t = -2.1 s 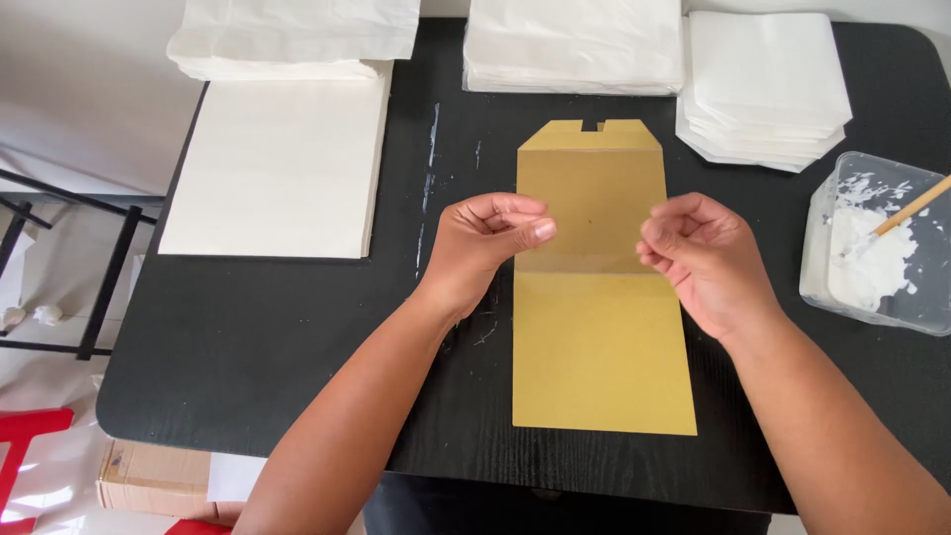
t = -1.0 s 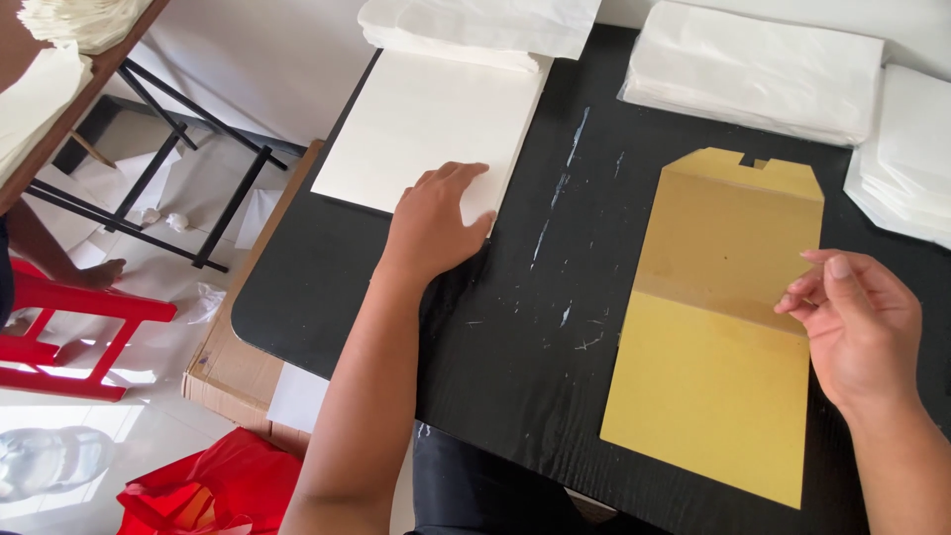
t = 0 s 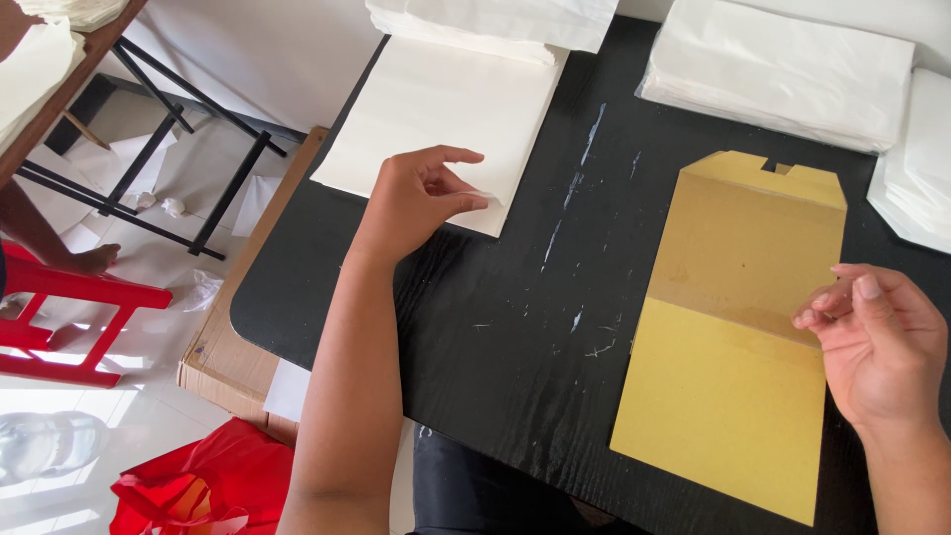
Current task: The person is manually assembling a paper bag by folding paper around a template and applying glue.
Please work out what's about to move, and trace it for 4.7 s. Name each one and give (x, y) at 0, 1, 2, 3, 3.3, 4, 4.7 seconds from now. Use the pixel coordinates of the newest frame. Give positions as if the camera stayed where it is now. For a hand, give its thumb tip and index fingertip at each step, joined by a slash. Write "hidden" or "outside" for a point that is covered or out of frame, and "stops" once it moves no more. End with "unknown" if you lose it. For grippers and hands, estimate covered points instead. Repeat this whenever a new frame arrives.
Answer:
white paper sheet: (438, 119) (436, 111) (408, 98) (419, 94) (397, 59) (285, 118) (816, 384)
loose bundle of white paper bags: (487, 22) (487, 22) outside outside outside (504, 10) (504, 10)
left hand: (485, 201)/(483, 164) (479, 169)/(474, 172) (471, 152)/(448, 163) (424, 160)/(426, 143) (372, 137)/(376, 126) (392, 175)/(395, 166) (944, 301)/outside
right hand: (862, 284)/(838, 274) (626, 247)/(615, 223) (490, 12)/(478, 33) outside outside (472, 49)/(471, 44) (851, 379)/(691, 335)

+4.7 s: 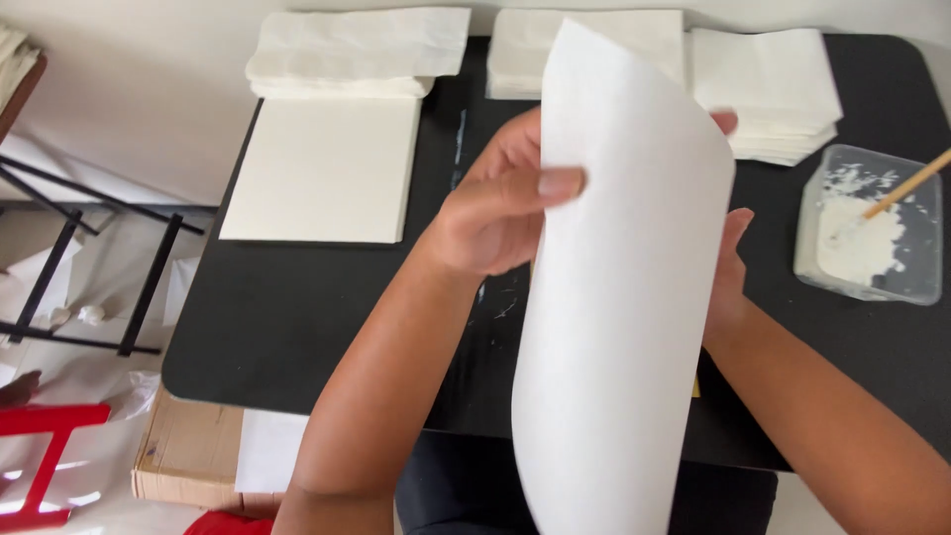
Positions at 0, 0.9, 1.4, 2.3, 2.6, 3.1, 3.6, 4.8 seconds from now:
yellow cardboard template: (695, 386) (695, 386) (695, 386) (632, 270) (635, 277) (620, 280) (604, 397) (631, 288)
white paper sheet: (621, 282) (587, 202) (589, 197) (610, 175) (609, 185) (607, 185) (601, 195) (602, 145)
left hand: (575, 183)/(625, 156) (467, 123)/(457, 150) (506, 145)/(476, 124) (620, 442)/(655, 352) (614, 392)/(651, 357) (571, 347)/(607, 321) outside/(516, 495) (607, 409)/(646, 388)
right hand: (645, 271)/(542, 278) (871, 122)/(745, 124) (698, 202)/(724, 158) (743, 187)/(755, 143) (745, 187)/(748, 142) (749, 189)/(750, 145) (742, 198)/(740, 157) (707, 218)/(682, 175)

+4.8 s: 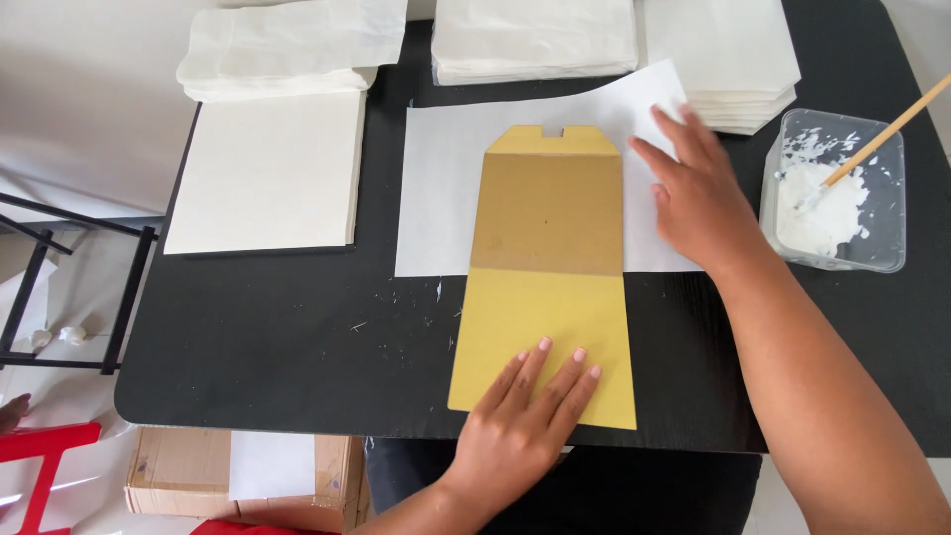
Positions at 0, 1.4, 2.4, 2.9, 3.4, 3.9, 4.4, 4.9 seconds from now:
left hand: (559, 394)/(596, 370) (539, 267)/(531, 191) (494, 292)/(493, 193) (501, 293)/(493, 199) (506, 295)/(497, 202) (508, 296)/(497, 203) (503, 300)/(493, 198) (505, 304)/(493, 197)
right hand: (663, 186)/(635, 142) (610, 196)/(617, 147) (609, 199)/(607, 151) (605, 195)/(606, 156) (608, 195)/(609, 155) stops

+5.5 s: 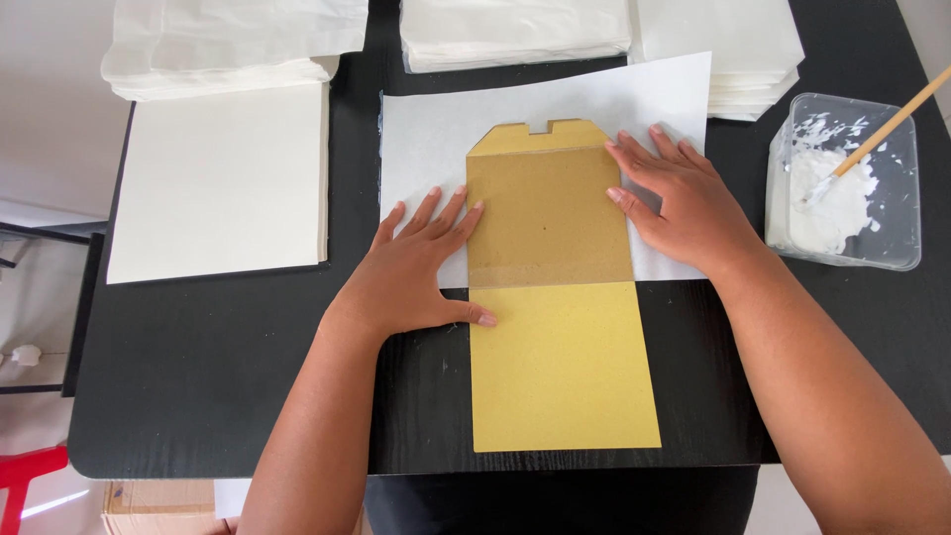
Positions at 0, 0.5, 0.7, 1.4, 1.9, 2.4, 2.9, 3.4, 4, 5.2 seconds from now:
white paper sheet: (545, 104) (545, 104) (552, 98) (561, 108) (533, 111) (565, 160) (568, 174) (556, 196) (574, 194) (580, 228)
left hand: (506, 326)/(482, 207) (583, 250)/(564, 166) (598, 236)/(579, 146) (600, 236)/(575, 148) (572, 225)/(571, 151) (566, 173)/(548, 121) (568, 193)/(554, 111) (550, 177)/(557, 143) (548, 176)/(556, 133) (574, 210)/(602, 167)
right hand: (611, 192)/(610, 150) (613, 192)/(613, 147) (618, 194)/(619, 143) (678, 166)/(692, 162) (605, 160)/(601, 191) (575, 249)/(578, 219) (567, 308)/(579, 238) (570, 309)/(599, 214) (583, 313)/(618, 251) (584, 340)/(613, 276)

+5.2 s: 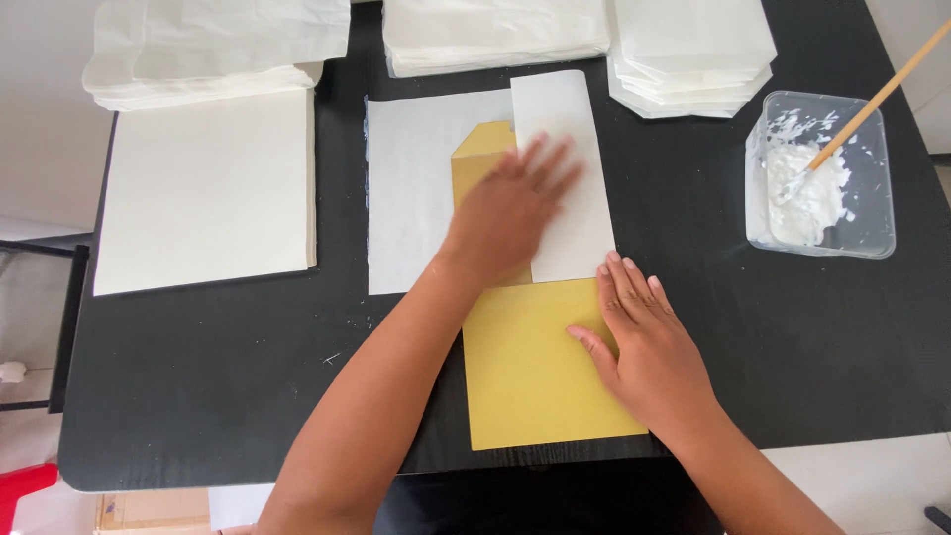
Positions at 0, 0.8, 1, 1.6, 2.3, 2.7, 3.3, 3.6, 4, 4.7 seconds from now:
white paper sheet: (557, 223) (592, 226) (592, 226) (592, 226) (592, 226) (592, 226) (592, 226) (592, 226) (592, 226) (462, 237)
left hand: (558, 208)/(585, 166) (611, 113)/(595, 67) (626, 187)/(636, 127) (611, 232)/(620, 175) (612, 181)/(626, 121) (613, 138)/(602, 82) (524, 265)/(527, 221) (416, 212)/(390, 191) (378, 201)/(363, 177) (435, 227)/(387, 176)

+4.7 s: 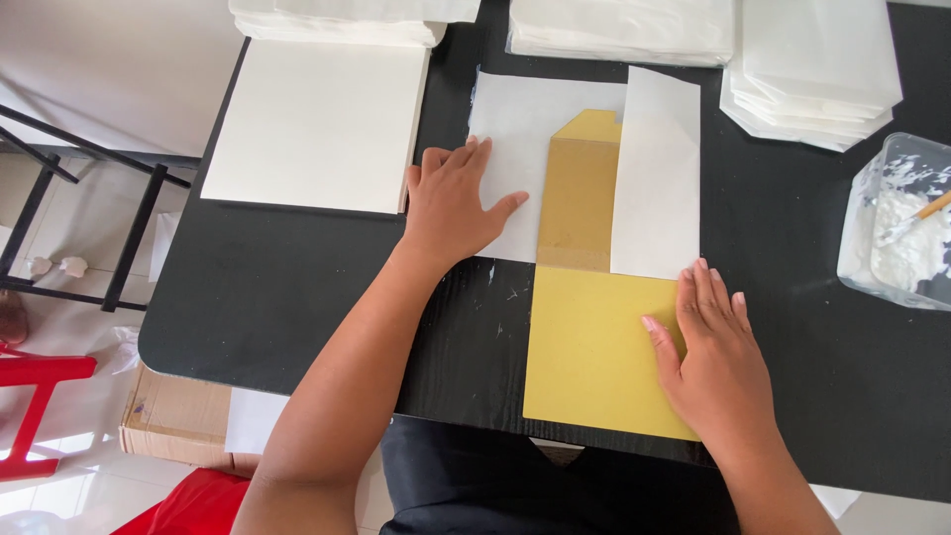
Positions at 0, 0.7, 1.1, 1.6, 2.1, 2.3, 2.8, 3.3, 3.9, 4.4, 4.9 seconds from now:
white paper sheet: (624, 175) (627, 172) (644, 170) (643, 170) (649, 154) (653, 168) (666, 169) (655, 168) (635, 172) (617, 165) (590, 150)
left hand: (522, 198)/(486, 142) (512, 242)/(507, 141) (515, 175)/(443, 100) (508, 189)/(491, 162) (594, 234)/(623, 163) (610, 242)/(638, 187) (620, 275)/(627, 238) (606, 294)/(619, 265) (622, 306)/(631, 272) (630, 308)/(621, 268) (619, 304)/(619, 278)
right hand: (651, 328)/(683, 272) (652, 327)/(682, 271) (645, 324)/(678, 276) (646, 323)/(679, 275) (644, 321)/(677, 275) (644, 322)/(677, 279) (644, 323)/(677, 277) (644, 322)/(675, 276) (643, 322)/(649, 279) (679, 240)/(670, 206) (596, 185)/(602, 167)

